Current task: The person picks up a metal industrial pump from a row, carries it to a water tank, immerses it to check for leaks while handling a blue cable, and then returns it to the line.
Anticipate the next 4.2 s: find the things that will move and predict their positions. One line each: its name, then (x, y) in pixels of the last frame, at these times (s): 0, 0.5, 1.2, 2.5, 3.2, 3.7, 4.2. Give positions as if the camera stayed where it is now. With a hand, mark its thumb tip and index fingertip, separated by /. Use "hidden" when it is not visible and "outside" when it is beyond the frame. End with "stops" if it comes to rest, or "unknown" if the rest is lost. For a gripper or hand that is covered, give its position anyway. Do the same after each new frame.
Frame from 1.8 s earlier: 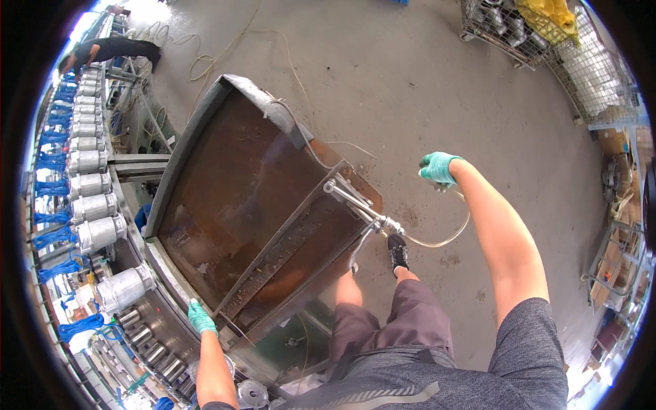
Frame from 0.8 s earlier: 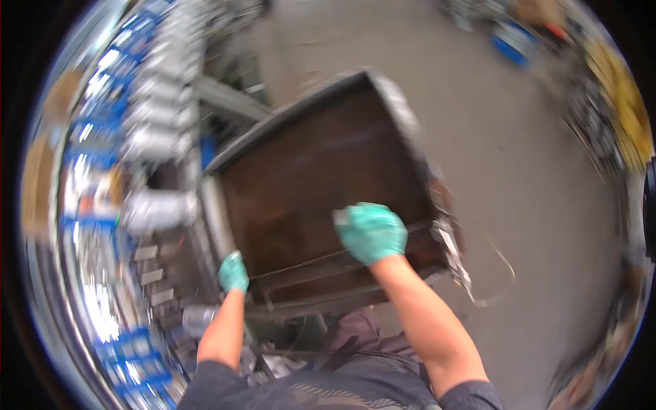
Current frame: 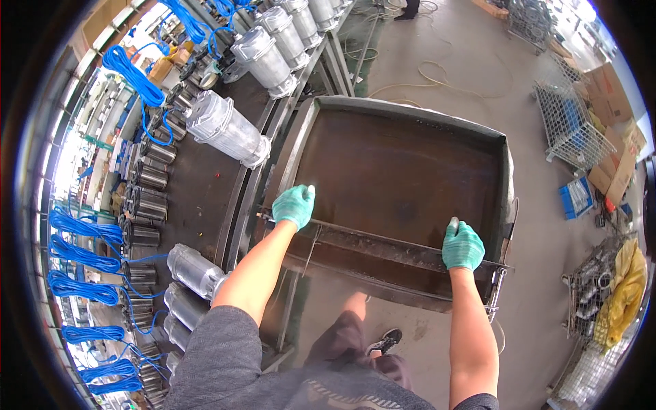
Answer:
rusty metal water tank: (395, 195) (398, 158) (407, 137) (411, 148) (407, 144) (409, 138) (417, 139)
left hand: (311, 188)/(305, 196) (329, 138)/(322, 146) (336, 109)/(328, 116) (347, 122)/(339, 122) (242, 145)/(237, 140) (138, 107)/(133, 115) (161, 79)/(152, 85)
right hand: (455, 220)/(457, 235) (466, 160)/(469, 176) (464, 127)/(469, 140) (478, 142)/(482, 154) (473, 139)/(477, 148) (486, 149)/(480, 159) (443, 228)/(445, 241)

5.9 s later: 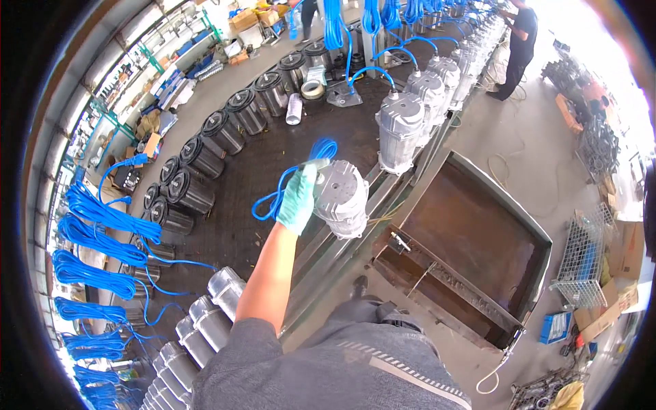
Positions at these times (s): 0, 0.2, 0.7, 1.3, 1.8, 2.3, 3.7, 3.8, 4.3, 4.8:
silver metal pump: (341, 198) (349, 196) (396, 269) (443, 297) (438, 295) (435, 289) (437, 291) (437, 291) (442, 293) (443, 294)
small metal sleeve tool: hidden hidden hidden hidden hidden hidden (504, 341) (501, 337) (488, 323) hidden
left hand: (311, 166)/(325, 171) (316, 157)/(322, 181) (348, 211)/(357, 247) (409, 254)/(410, 264) (405, 267)/(398, 270) (411, 286)/(408, 276) (413, 278)/(420, 252) (413, 278)/(421, 253) (417, 281)/(423, 255) (420, 285)/(424, 258)
right hand: (441, 363)/(433, 372) (439, 362)/(434, 369) (456, 288)/(441, 286) (487, 319)/(481, 326) (483, 314)/(479, 320) (485, 308)/(482, 315) (503, 346)/(505, 343) (504, 344)/(507, 339) (484, 331)/(488, 325) (485, 330)/(488, 327)

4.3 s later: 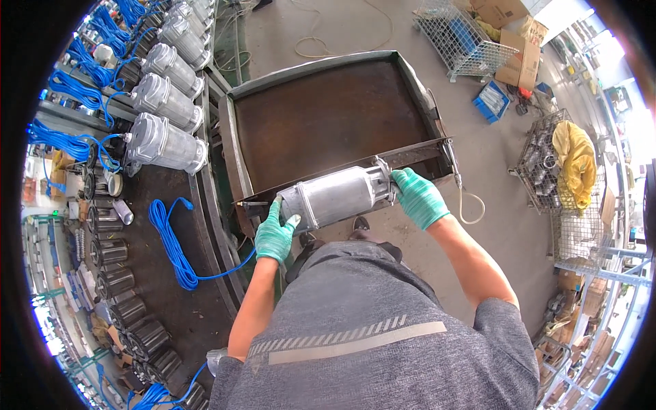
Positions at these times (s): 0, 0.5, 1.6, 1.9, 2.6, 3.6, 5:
right hand: (399, 188)/(395, 180) (399, 186)/(399, 181) (391, 182)/(390, 170) (388, 186)/(388, 164) (391, 187)/(381, 174) (381, 177)/(383, 167) (377, 181)/(391, 185)

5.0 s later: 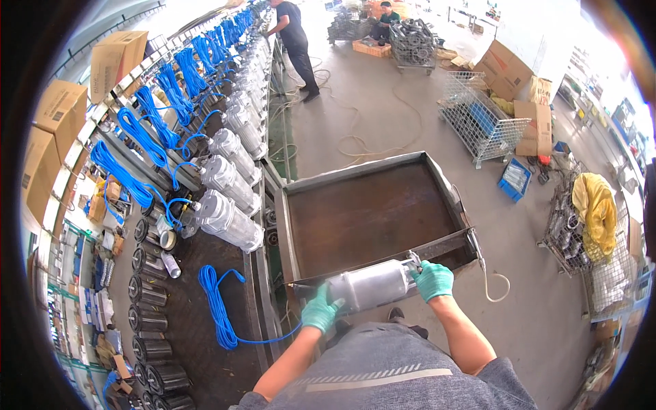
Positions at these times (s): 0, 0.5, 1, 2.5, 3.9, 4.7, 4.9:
metal clamp tool with air hose: (477, 249) (477, 249) (469, 238) (444, 278) (444, 278) (474, 243) (474, 238)
right hand: (410, 270)/(422, 273) (465, 265)/(474, 259) (464, 233)/(472, 226) (418, 275)/(421, 266) (416, 278)/(419, 270) (464, 249)/(466, 244) (473, 240)/(475, 239)

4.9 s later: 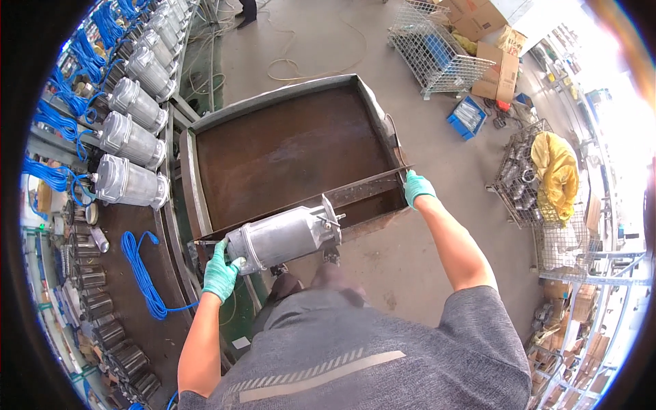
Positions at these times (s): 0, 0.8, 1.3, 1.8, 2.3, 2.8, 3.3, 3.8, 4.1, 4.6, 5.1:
small metal air nozzle: (206, 243) (206, 243) (214, 243) (212, 251) (228, 259) stops
left hand: (242, 262)/(226, 239) (229, 256)/(220, 247) (215, 236)/(213, 242) (208, 249)/(212, 253) (224, 253)/(230, 260) (233, 259)/(233, 246) (234, 262)/(233, 246) (233, 260)/(231, 244) (229, 261)/(232, 249) (227, 261)/(227, 244) (233, 258)/(226, 244)
right hand: (408, 182)/(411, 180) (321, 210)/(320, 205) (332, 206)/(324, 201) (336, 205)/(327, 200) (341, 202)/(334, 199) (340, 202)/(333, 199) (336, 207)/(329, 203) (326, 211)/(320, 208) (320, 212)/(315, 210) (318, 212)/(315, 208) (320, 212)/(319, 205)

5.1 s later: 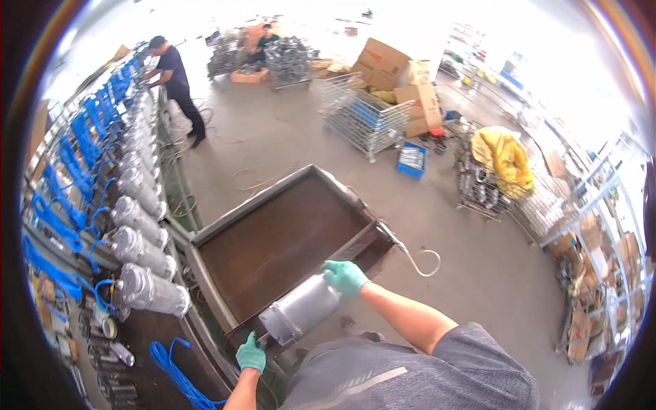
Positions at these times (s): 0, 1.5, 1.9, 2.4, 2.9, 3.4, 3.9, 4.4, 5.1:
silver metal pump: (301, 309) (302, 308) (302, 308) (305, 305) (305, 305) (305, 305) (315, 303) stops
metal clamp tool with air hose: (391, 235) (391, 235) (391, 235) (389, 231) (336, 263) (254, 364) (261, 354) stops
left hand: (264, 342)/(254, 332) (264, 346)/(256, 346) (261, 348)/(256, 347) (254, 354)/(235, 344) (275, 332)/(253, 321) (223, 356)/(230, 352) (242, 343)/(251, 345) (246, 341)/(255, 344) (246, 339)/(254, 343)
right hand: (328, 272)/(325, 268) (328, 273)/(324, 272) (327, 274)/(324, 273) (389, 237)/(395, 233) (348, 285)/(345, 278) (345, 281)/(334, 270) (344, 282)/(339, 258) (340, 276)/(330, 264) (340, 276)/(331, 265)

